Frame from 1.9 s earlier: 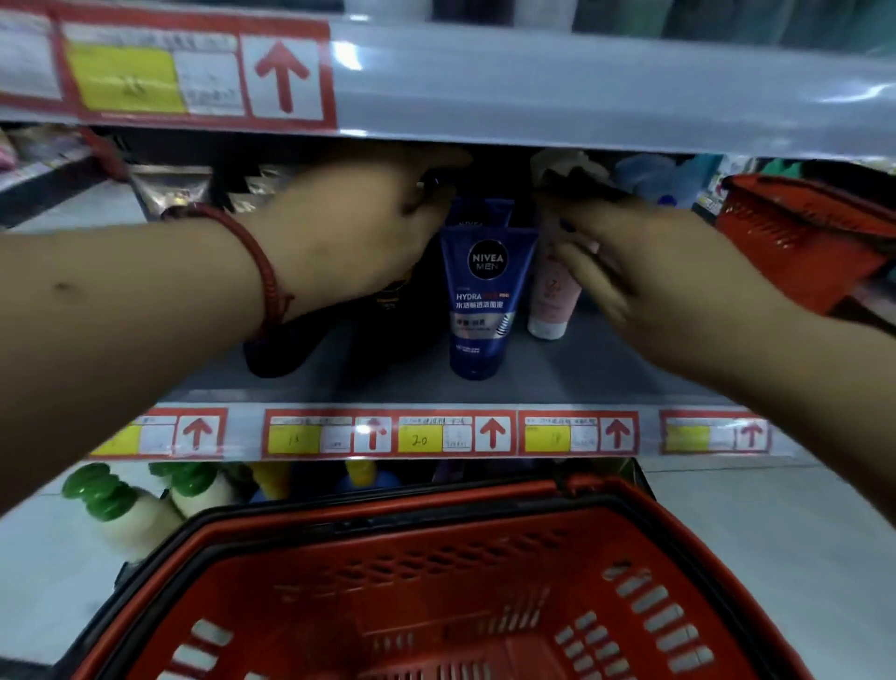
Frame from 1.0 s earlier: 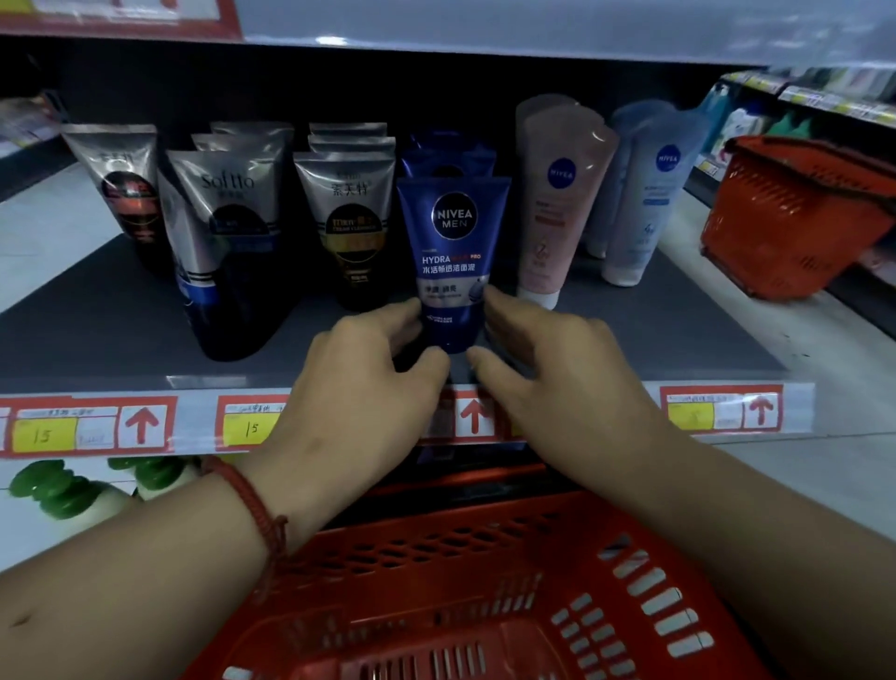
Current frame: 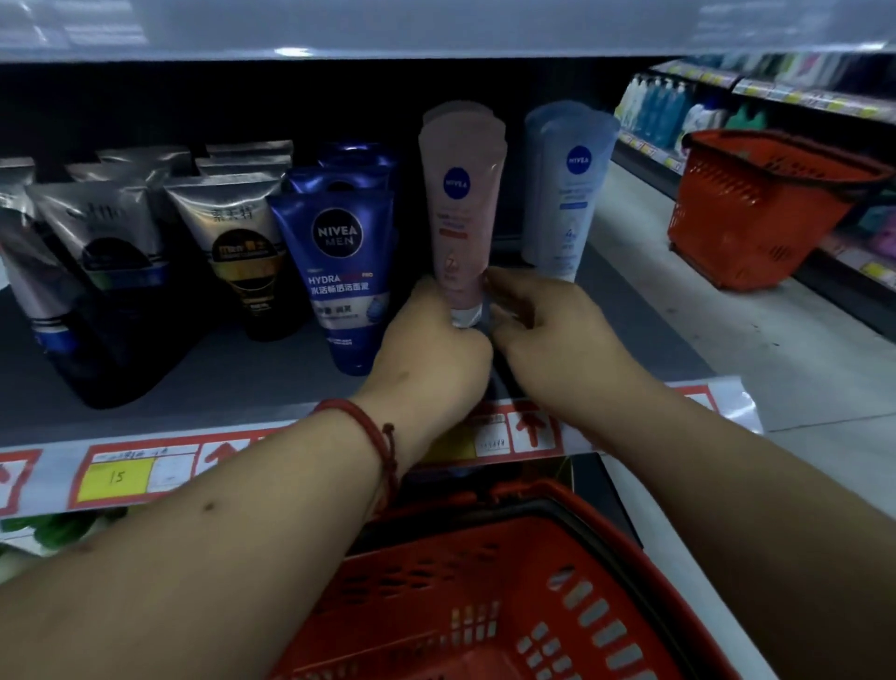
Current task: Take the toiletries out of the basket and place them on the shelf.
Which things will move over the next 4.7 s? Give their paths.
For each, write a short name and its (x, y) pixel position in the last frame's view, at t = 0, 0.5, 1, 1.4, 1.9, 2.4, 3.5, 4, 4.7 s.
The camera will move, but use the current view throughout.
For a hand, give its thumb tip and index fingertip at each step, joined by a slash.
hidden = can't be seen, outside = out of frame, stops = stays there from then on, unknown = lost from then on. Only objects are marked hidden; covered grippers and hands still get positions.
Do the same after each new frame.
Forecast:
pink Nivea tube: (461, 222) (468, 224) (488, 237) stops
left hand: (479, 342)/(477, 301) (472, 350)/(503, 292) (478, 340)/(481, 287) (659, 84)/outside unknown
right hand: (503, 320)/(477, 280) (500, 324)/(473, 271) (527, 331)/(529, 260) unknown

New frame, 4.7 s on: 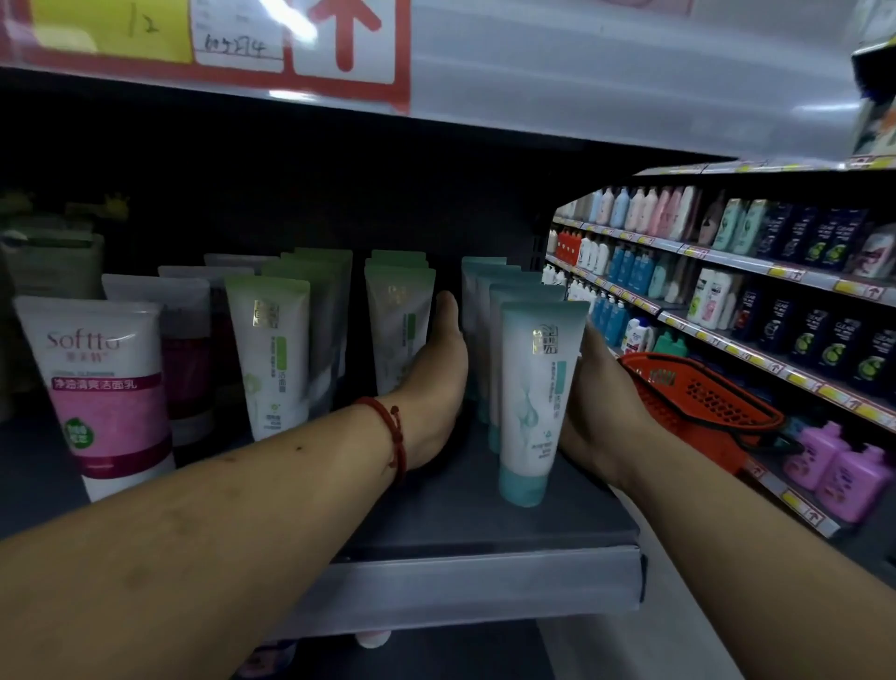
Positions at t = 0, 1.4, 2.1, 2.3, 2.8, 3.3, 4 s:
left hand: (452, 279)/(464, 325) (443, 314)/(460, 366) (358, 353)/(393, 385) (294, 388)/(355, 415) (189, 348)/(259, 395) (191, 344)/(273, 396) (225, 328)/(308, 359)
right hand: (572, 317)/(513, 336) (593, 326)/(529, 356) (490, 364)/(432, 377) (440, 382)/(386, 404) (332, 367)/(314, 392) (334, 360)/(269, 407) (340, 339)/(295, 375)

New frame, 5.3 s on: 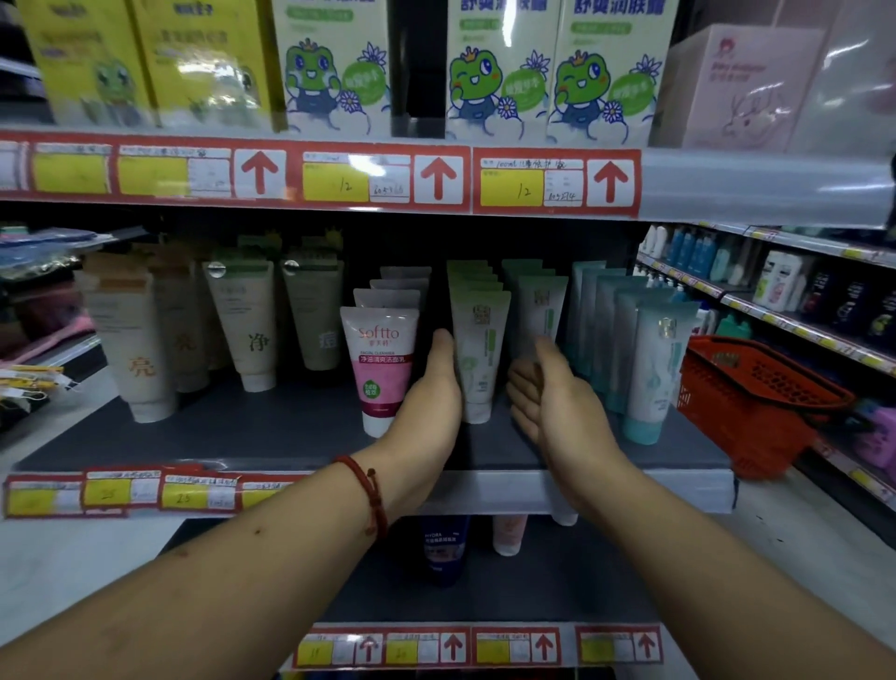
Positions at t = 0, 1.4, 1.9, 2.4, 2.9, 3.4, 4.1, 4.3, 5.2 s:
left hand: (454, 327)/(500, 367) (333, 325)/(384, 348) (324, 318)/(365, 345) (231, 383)/(237, 358) (92, 364)/(103, 358) (42, 335)/(156, 365) (103, 367)/(145, 366) (185, 334)/(232, 349) (214, 336)/(259, 352)
right hand: (533, 340)/(507, 355) (415, 323)/(377, 350) (435, 322)/(417, 349) (322, 407)/(307, 362) (169, 418)/(196, 364) (105, 411)/(116, 398) (220, 375)/(215, 368) (256, 330)/(239, 357) (312, 347)/(306, 373)

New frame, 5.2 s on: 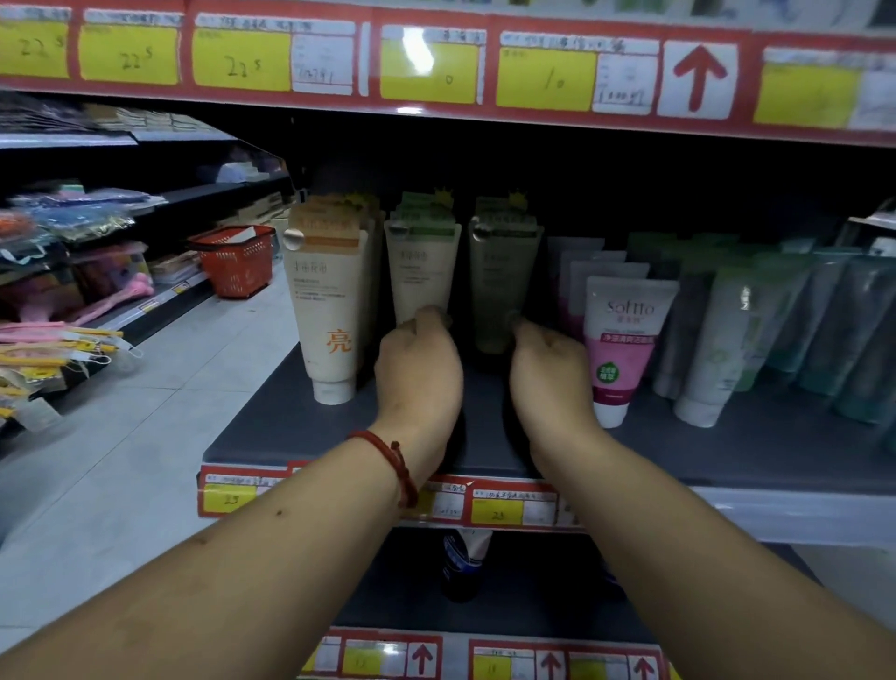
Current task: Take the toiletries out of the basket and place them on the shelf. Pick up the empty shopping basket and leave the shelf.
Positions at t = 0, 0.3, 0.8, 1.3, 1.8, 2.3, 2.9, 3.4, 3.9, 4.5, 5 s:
left hand: (435, 312)/(467, 332) (461, 282)/(473, 312) (463, 288)/(483, 324) outside outside outside unknown
right hand: (521, 329)/(503, 358) (536, 314)/(508, 331) (526, 309)/(508, 343) outside outside outside unknown

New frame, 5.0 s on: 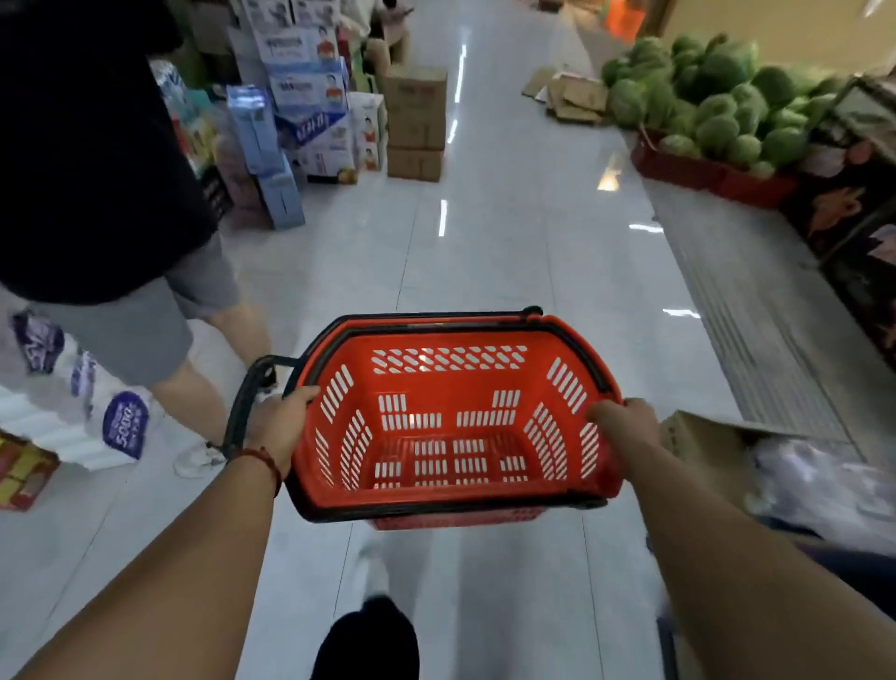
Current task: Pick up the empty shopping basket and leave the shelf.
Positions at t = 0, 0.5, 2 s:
red shopping basket: (451, 421) (428, 198) (416, 183)
left hand: (320, 387)/(326, 402) (354, 170)/(352, 181) (383, 181)/(373, 187)
right hand: (592, 417)/(599, 416) (514, 194)/(520, 204) (454, 185)/(465, 189)

